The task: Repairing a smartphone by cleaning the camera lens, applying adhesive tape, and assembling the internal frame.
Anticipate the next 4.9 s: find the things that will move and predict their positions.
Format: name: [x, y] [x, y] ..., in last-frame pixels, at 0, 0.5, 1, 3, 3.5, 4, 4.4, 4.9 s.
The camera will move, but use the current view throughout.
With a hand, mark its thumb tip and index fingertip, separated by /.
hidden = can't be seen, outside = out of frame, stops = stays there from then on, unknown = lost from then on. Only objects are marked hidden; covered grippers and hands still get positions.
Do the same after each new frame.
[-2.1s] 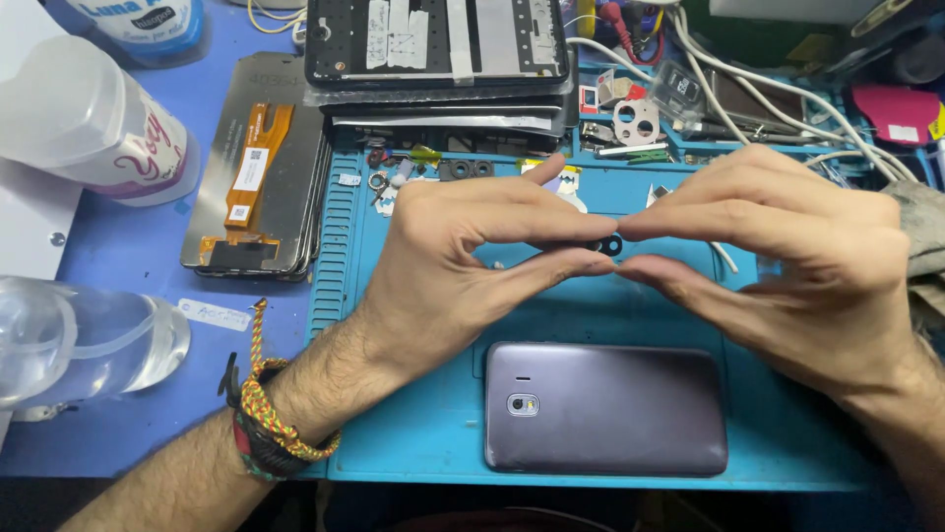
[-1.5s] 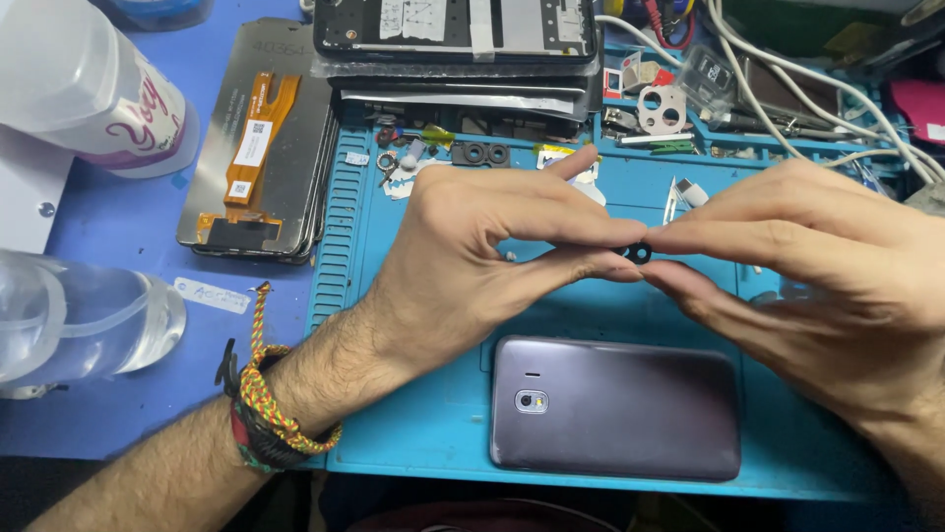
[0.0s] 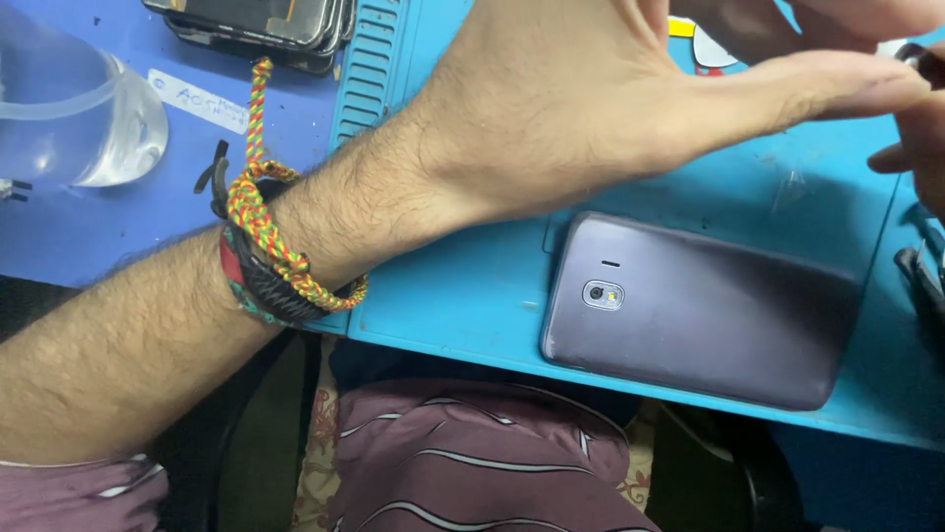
small black camera lens cover: [918, 62] [783, 177] [682, 298] hidden [493, 293] [565, 292] [493, 281] [577, 287]
right hand: [872, 121]/[824, 6] [778, 224]/[799, 166] [697, 302]/[714, 277] unknown

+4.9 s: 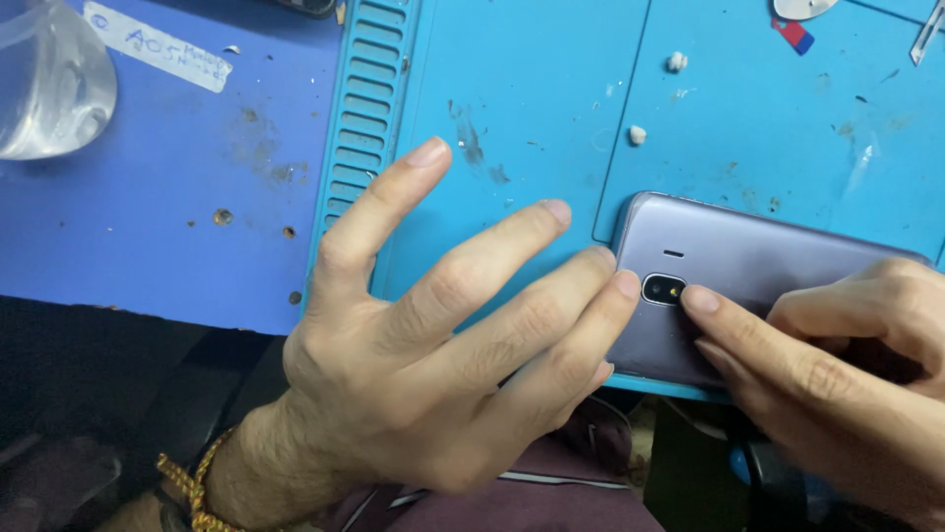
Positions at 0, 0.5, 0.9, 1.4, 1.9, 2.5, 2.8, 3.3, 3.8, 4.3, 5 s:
small black camera lens cover: [664, 290] [665, 289] [690, 282] [681, 282] [675, 288] [668, 292] stops
left hand: [604, 338]/[624, 283] [600, 356]/[625, 283] [622, 349]/[634, 286] [607, 351]/[624, 295] [619, 319]/[651, 273] [614, 334]/[638, 270] [627, 322]/[637, 273] [645, 314]/[662, 278] [592, 362]/[627, 263] [658, 323]/[667, 289] [603, 343]/[662, 232]
right hand: [715, 329]/[691, 293] [755, 349]/[732, 304] [711, 354]/[693, 301] [749, 356]/[732, 313] [689, 412]/[762, 402] [685, 429]/[750, 393] [766, 395]/[782, 358] [684, 415]/[740, 388] [819, 361]/[788, 362] [769, 360]/[768, 343] [747, 356]/[743, 332]

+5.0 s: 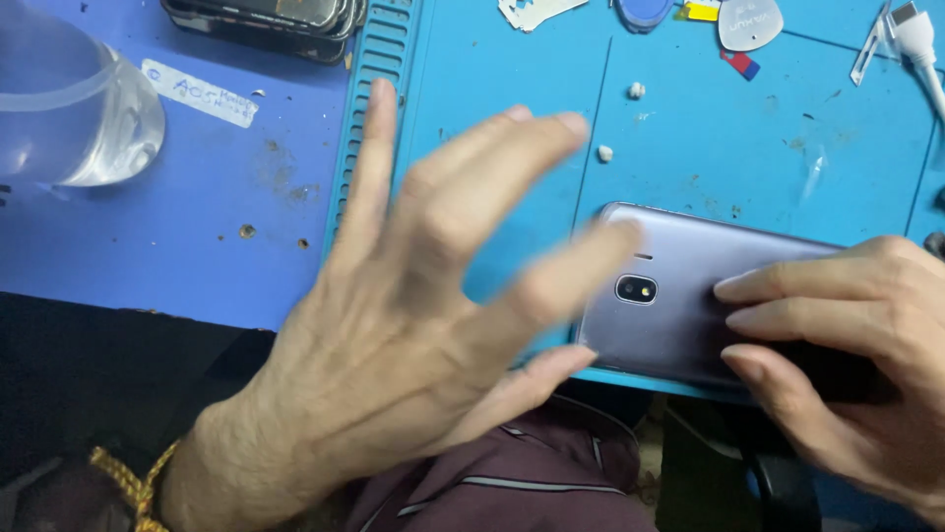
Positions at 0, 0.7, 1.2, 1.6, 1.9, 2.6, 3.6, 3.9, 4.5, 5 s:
left hand: [590, 341]/[622, 233] [571, 310]/[557, 261] [632, 337]/[589, 288] [619, 275]/[659, 264] [630, 420]/[639, 284] [529, 294]/[517, 289] [630, 433]/[596, 292] [644, 476]/[628, 247] [647, 423]/[619, 262] [584, 334]/[569, 299]
right hand: [727, 353]/[724, 332] [654, 402]/[734, 374] [720, 378]/[762, 345] [699, 366]/[715, 316] [692, 356]/[716, 298] [633, 390]/[662, 316] [751, 321]/[757, 252] [678, 382]/[658, 276] [677, 360]/[651, 283] [650, 356]/[625, 280]

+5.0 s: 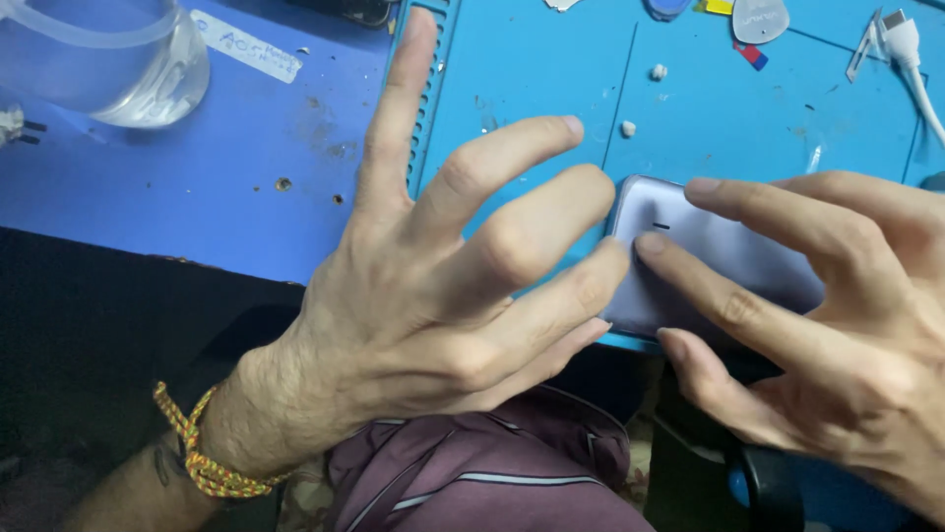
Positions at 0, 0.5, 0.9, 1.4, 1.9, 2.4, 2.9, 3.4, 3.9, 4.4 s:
left hand: [619, 286]/[610, 247] [623, 262]/[616, 246] [625, 272]/[627, 239] [652, 254]/[662, 218] [655, 252]/[676, 232] [670, 372]/[668, 230] [674, 355]/[663, 240] [666, 385]/[686, 246] [624, 394]/[677, 265] [630, 386]/[652, 257]
right hand: [671, 319]/[648, 247] [687, 349]/[646, 251] [724, 312]/[644, 255] unknown

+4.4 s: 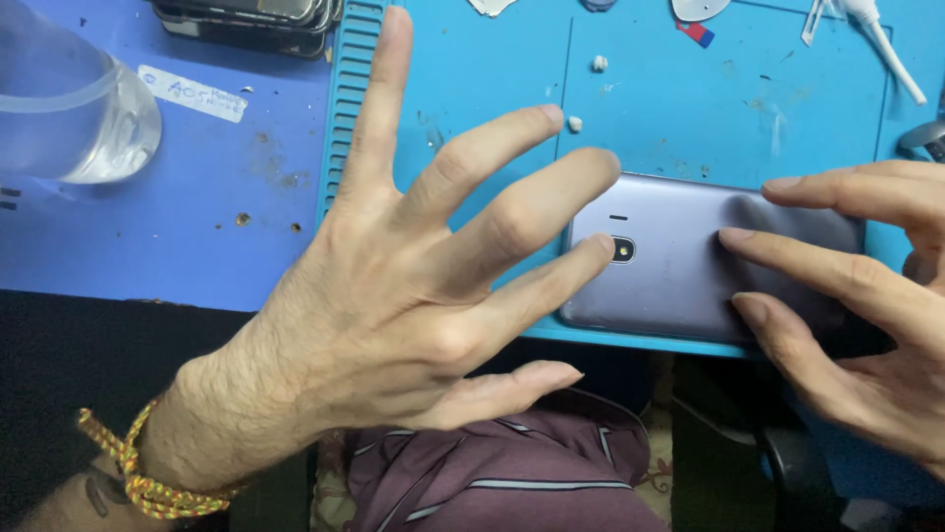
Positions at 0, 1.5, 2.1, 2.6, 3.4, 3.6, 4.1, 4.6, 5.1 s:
left hand: [591, 379]/[589, 249] [587, 429]/[622, 234] [555, 437]/[601, 256] [587, 452]/[618, 258] [636, 464]/[654, 247] [598, 437]/[606, 240] [613, 444]/[622, 256] [597, 463]/[618, 247] [597, 442]/[607, 247]
right hand: [751, 291]/[742, 228] [740, 303]/[727, 231] [737, 307]/[726, 237] [732, 302]/[723, 235] [728, 308]/[722, 243] [725, 307]/[718, 243] [726, 313]/[723, 245] stops

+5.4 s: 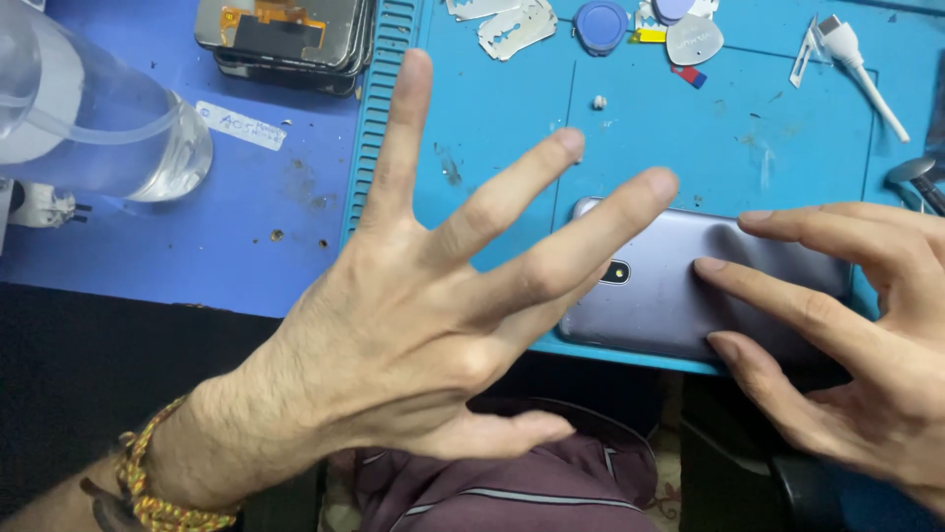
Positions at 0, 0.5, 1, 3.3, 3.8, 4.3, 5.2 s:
left hand: [591, 438]/[603, 243] [595, 482]/[554, 282] [596, 455]/[592, 262] unknown

